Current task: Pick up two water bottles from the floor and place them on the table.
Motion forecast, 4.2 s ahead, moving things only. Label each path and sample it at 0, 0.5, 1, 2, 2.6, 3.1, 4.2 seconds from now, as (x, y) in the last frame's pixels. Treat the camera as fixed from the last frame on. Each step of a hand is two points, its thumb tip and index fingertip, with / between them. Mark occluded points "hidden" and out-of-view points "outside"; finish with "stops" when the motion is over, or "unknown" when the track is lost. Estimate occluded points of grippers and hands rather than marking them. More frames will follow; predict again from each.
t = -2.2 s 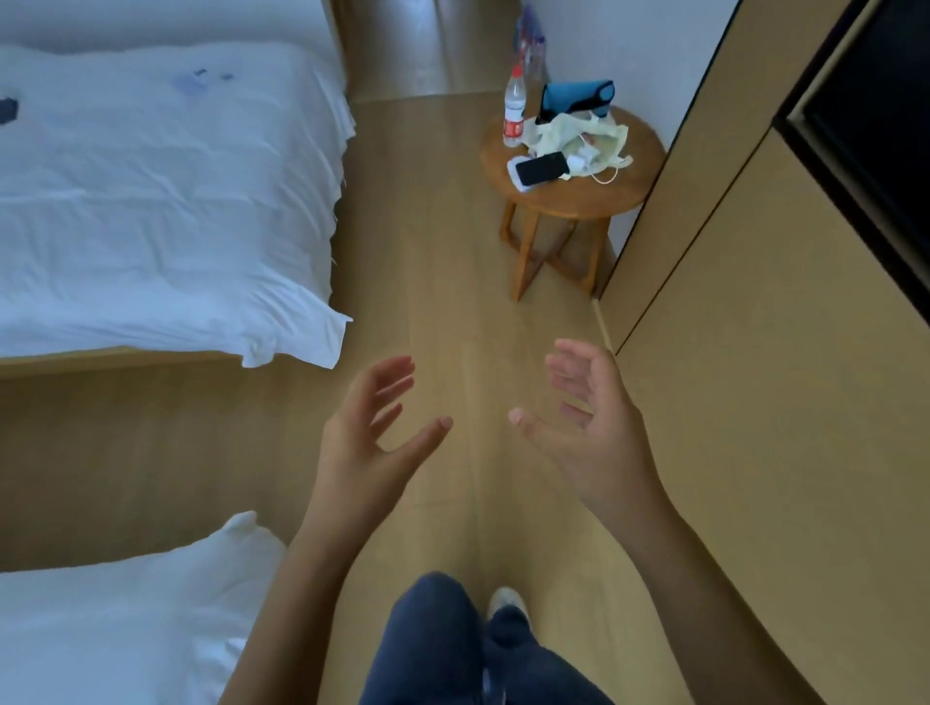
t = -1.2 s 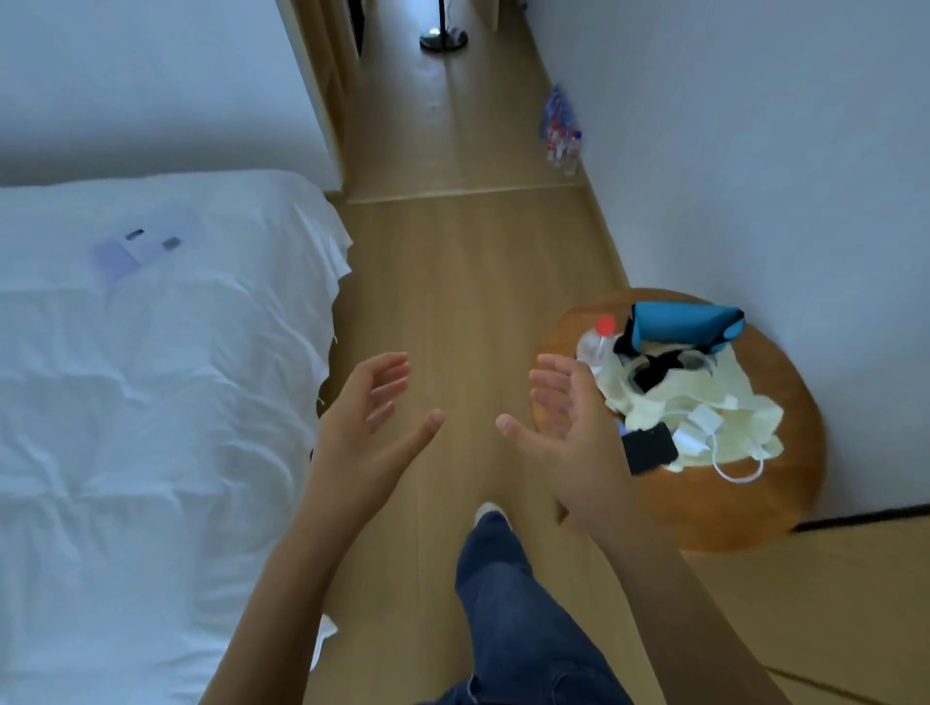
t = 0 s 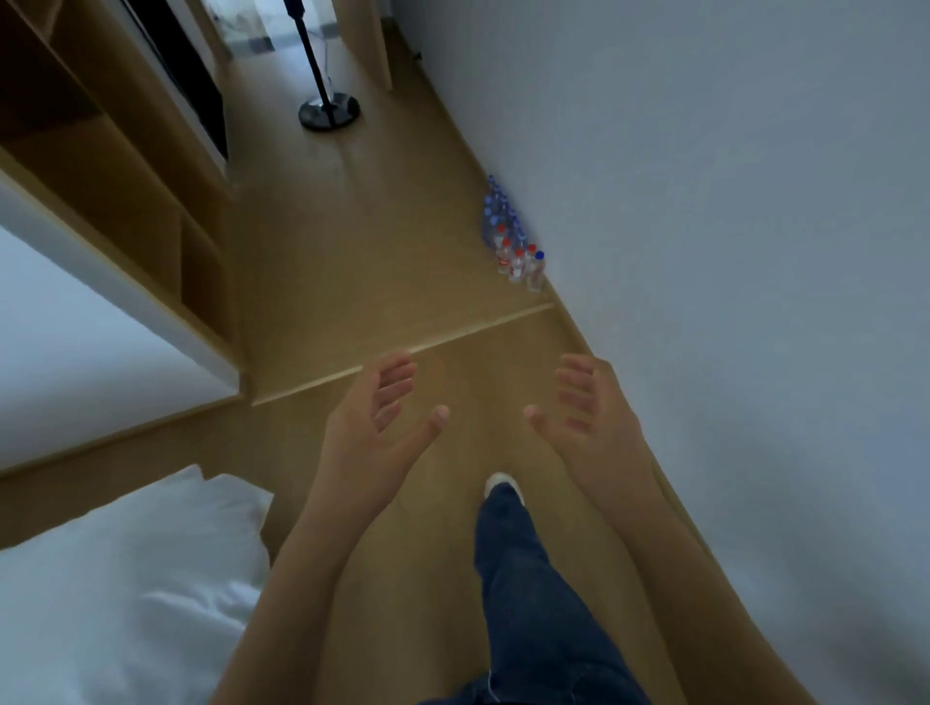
left hand: (446, 406)/(415, 355) (439, 138)/(420, 105) (396, 40)/(386, 10) outside (448, 26)/(458, 25) (472, 143)/(480, 139) (485, 190)/(491, 179)
right hand: (524, 404)/(558, 354) (496, 133)/(517, 106) (439, 36)/(461, 21) outside (465, 44)/(481, 46) (485, 154)/(498, 159) (489, 195)/(501, 195)

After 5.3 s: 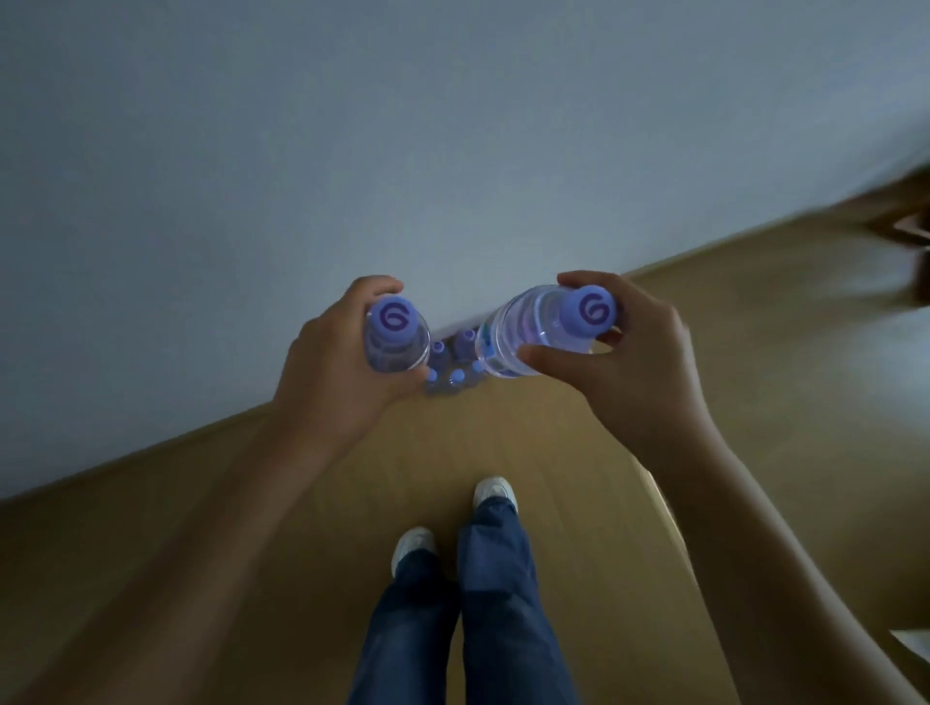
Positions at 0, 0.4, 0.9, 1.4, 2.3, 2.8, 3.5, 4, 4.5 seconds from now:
small water bottle with purple logo cap: (395, 334) outside hidden outside outside outside outside outside outside
small water bottle with purple logo cap: (541, 327) outside hidden outside outside outside outside outside outside
left hand: (456, 359)/(402, 298) outside unknown
right hand: (522, 350)/(553, 285) outside unknown

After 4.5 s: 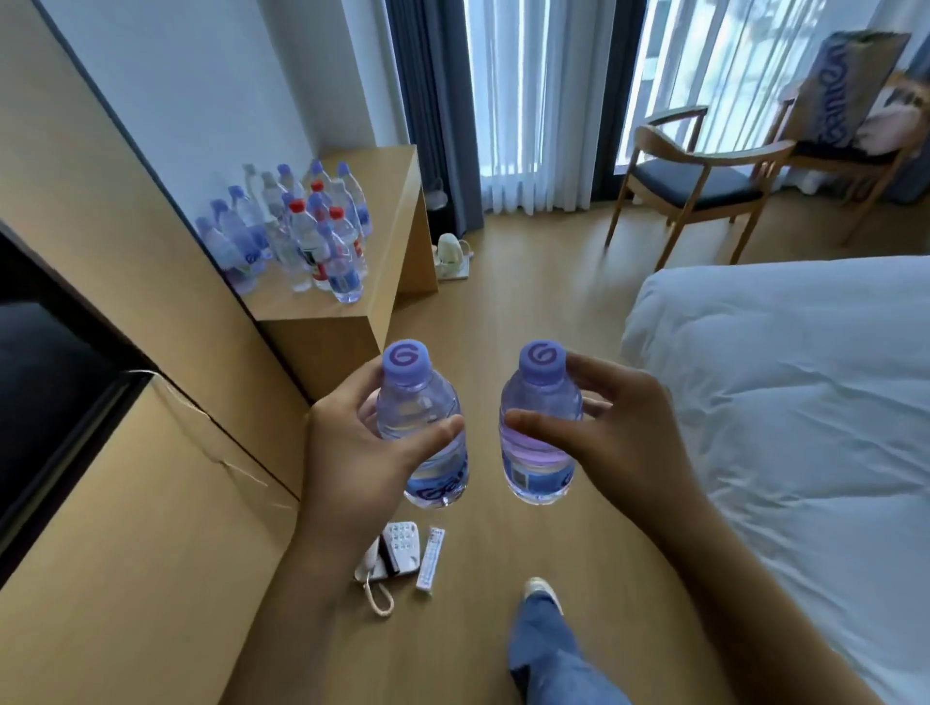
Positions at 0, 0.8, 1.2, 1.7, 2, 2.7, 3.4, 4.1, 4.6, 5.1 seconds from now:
small water bottle with purple logo cap: (421, 424) (390, 150) (361, 111) (335, 86) (311, 105) (279, 152) (280, 152) (309, 86) hidden hidden
small water bottle with purple logo cap: (539, 424) (436, 151) (401, 121) (363, 85) (333, 99) (285, 133) (288, 135) (315, 79) hidden hidden
left hand: (459, 427)/(431, 373) (406, 139)/(389, 115) (374, 105)/(360, 86) (340, 85)/(326, 74) (315, 105)/(300, 96) (281, 158)/(269, 153) (284, 156)/(265, 160) (341, 125)/(328, 119) (482, 156)/(489, 168) (539, 307)/(562, 331)
right hand: (505, 419)/(520, 355) (418, 134)/(419, 103) (388, 103)/(387, 88) (355, 80)/(350, 69) (328, 99)/(322, 92) (286, 148)/(277, 136) (288, 151)/(268, 147) (335, 118)/(304, 112) (461, 165)/(433, 168) (505, 321)/(477, 340)

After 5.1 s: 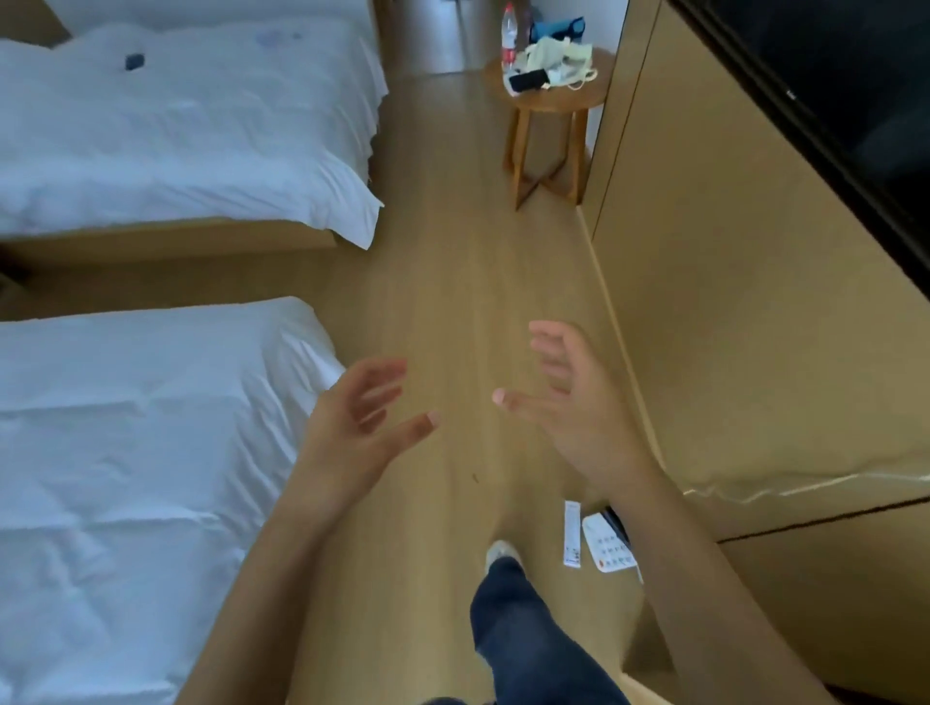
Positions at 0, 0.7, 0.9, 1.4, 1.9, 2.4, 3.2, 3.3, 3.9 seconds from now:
left hand: (439, 415)/(414, 364) (394, 87)/(382, 69) (390, 42)/(379, 27) outside outside outside outside outside outside
right hand: (489, 393)/(523, 323) (413, 76)/(427, 48) (414, 35)/(428, 14) outside outside outside outside outside outside

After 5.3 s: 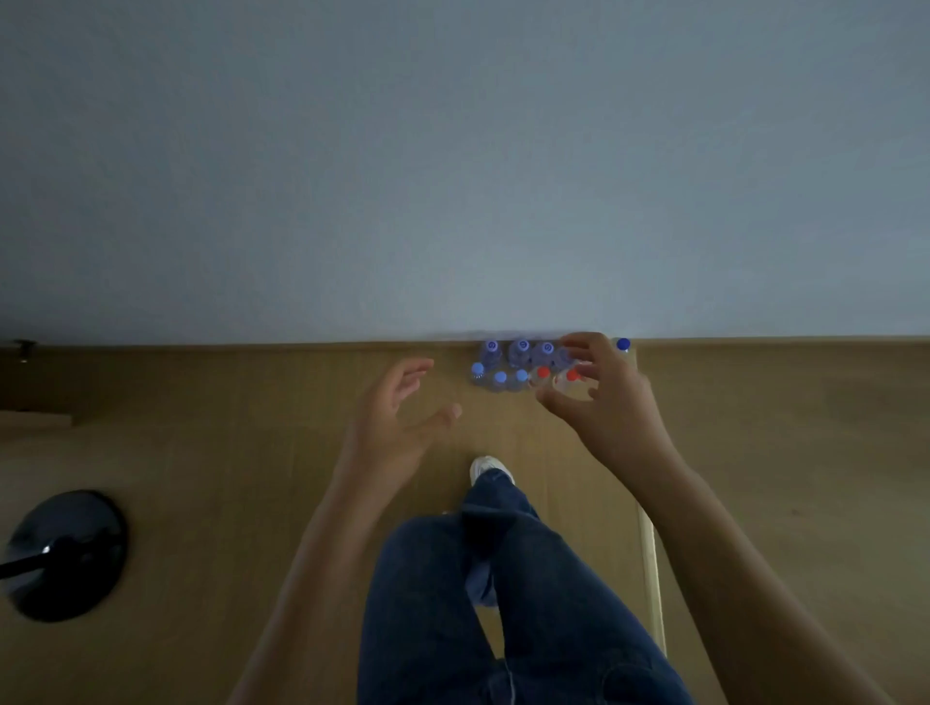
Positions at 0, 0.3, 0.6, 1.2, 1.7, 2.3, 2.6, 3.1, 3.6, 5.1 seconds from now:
slim ribbed water bottle with plain blue cap: (478, 375) (478, 375) (478, 375) (478, 375) (478, 371) (472, 369) (454, 355) (498, 347) (824, 455) hidden
small water bottle with purple logo cap: (491, 353) (491, 353) (491, 353) (491, 353) (490, 351) (492, 354) (493, 353) (547, 372) (874, 555) hidden
left hand: (461, 406)/(438, 363) (447, 369)/(434, 331) (441, 376)/(439, 346) (462, 387)/(459, 364) (482, 380)/(476, 359) (480, 375)/(474, 364) (465, 364)/(460, 347) (508, 365)/(512, 330) (870, 518)/(911, 429) unknown
right hand: (536, 389)/(556, 345) (509, 365)/(533, 326) (491, 368)/(513, 343) (491, 373)/(505, 358) (486, 352)/(499, 346) (484, 357)/(495, 348) (485, 355)/(496, 341) (535, 368)/(562, 349) (870, 551)/outside unknown

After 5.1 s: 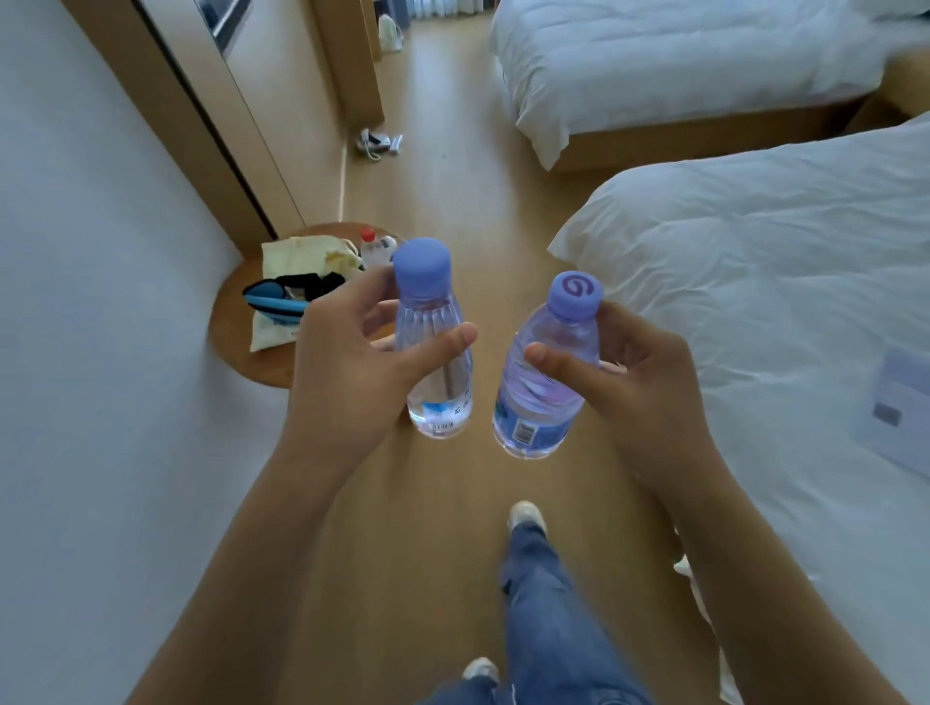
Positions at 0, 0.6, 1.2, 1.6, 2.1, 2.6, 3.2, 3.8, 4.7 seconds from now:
slim ribbed water bottle with plain blue cap: (433, 340) (480, 29) outside outside outside outside outside outside outside
small water bottle with purple logo cap: (546, 366) (541, 1) outside outside outside outside outside outside outside
left hand: (482, 323)/(452, 264) (502, 15)/outside outside outside outside outside outside outside outside
right hand: (531, 356)/(539, 317) outside outside outside outside outside outside outside outside

